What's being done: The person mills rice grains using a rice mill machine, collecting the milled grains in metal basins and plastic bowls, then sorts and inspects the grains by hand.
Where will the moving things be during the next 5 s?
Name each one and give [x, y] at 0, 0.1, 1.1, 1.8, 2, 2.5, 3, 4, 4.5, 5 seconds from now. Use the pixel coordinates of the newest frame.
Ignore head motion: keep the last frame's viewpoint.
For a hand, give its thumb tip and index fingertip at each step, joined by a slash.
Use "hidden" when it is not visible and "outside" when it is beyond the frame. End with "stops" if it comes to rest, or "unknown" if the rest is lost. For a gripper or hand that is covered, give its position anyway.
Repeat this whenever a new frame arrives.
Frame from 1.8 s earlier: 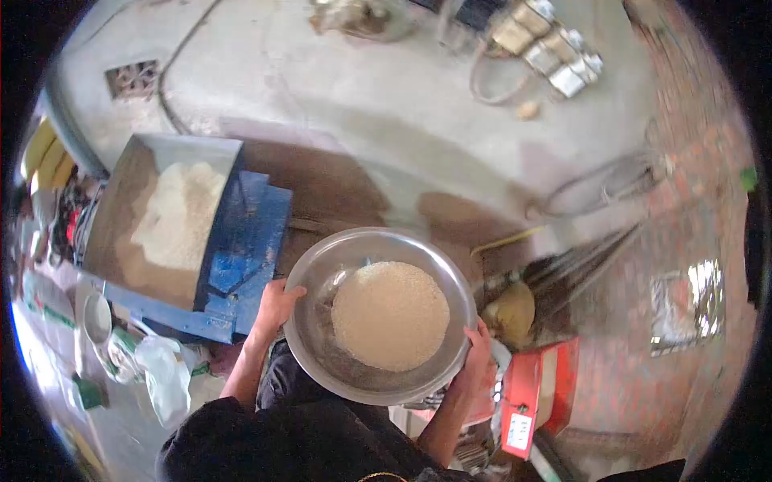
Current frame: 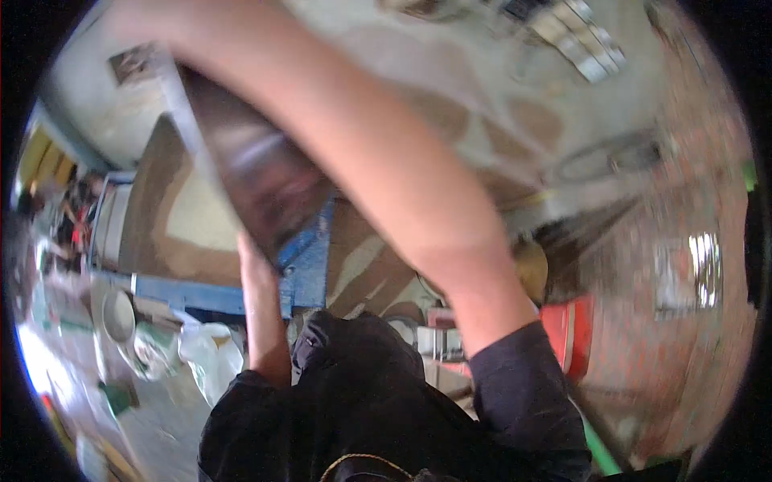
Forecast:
stainless steel basin: [256, 163] [221, 196] [405, 304] [401, 347] [403, 343] [397, 340] [419, 328] stops
black plastic basin: hidden hidden [434, 335] [384, 327] [386, 319] [385, 290] [446, 289] [324, 83] [383, 15] [491, 128]
left hand: [245, 205]/[259, 192] [247, 208]/[260, 196] [393, 291]/[388, 288] [368, 336]/[368, 334] [361, 318]/[359, 317] [332, 295]/[330, 291] [351, 295]/[345, 280] [84, 105]/[108, 51] [61, 119]/[80, 55] [329, 27]/outside
right hand: [126, 5]/outside [116, 36]/outside [392, 347]/[388, 344] [387, 377]/[387, 376] [387, 371]/[388, 370] [381, 365]/[378, 365] [402, 363]/[395, 361] [337, 230]/[337, 221] [392, 293]/[392, 292] [420, 306]/[418, 305]

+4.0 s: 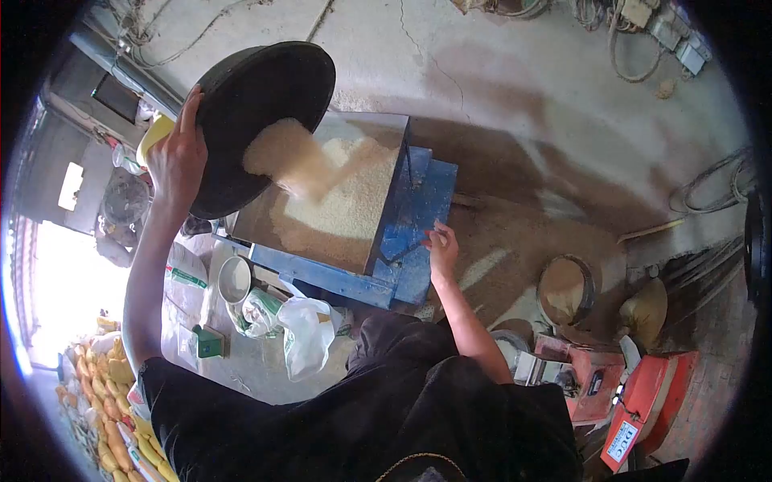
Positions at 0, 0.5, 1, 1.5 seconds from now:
black plastic basin: [256, 128] [281, 74] [542, 124] [625, 202]
left hand: [190, 126]/[199, 94] [170, 139]/[172, 106] [353, 56]/[329, 34] [566, 164]/[566, 149]
right hand: [433, 233]/[435, 224] [494, 307]/[495, 306] [520, 326]/[519, 325] [553, 314]/[549, 316]

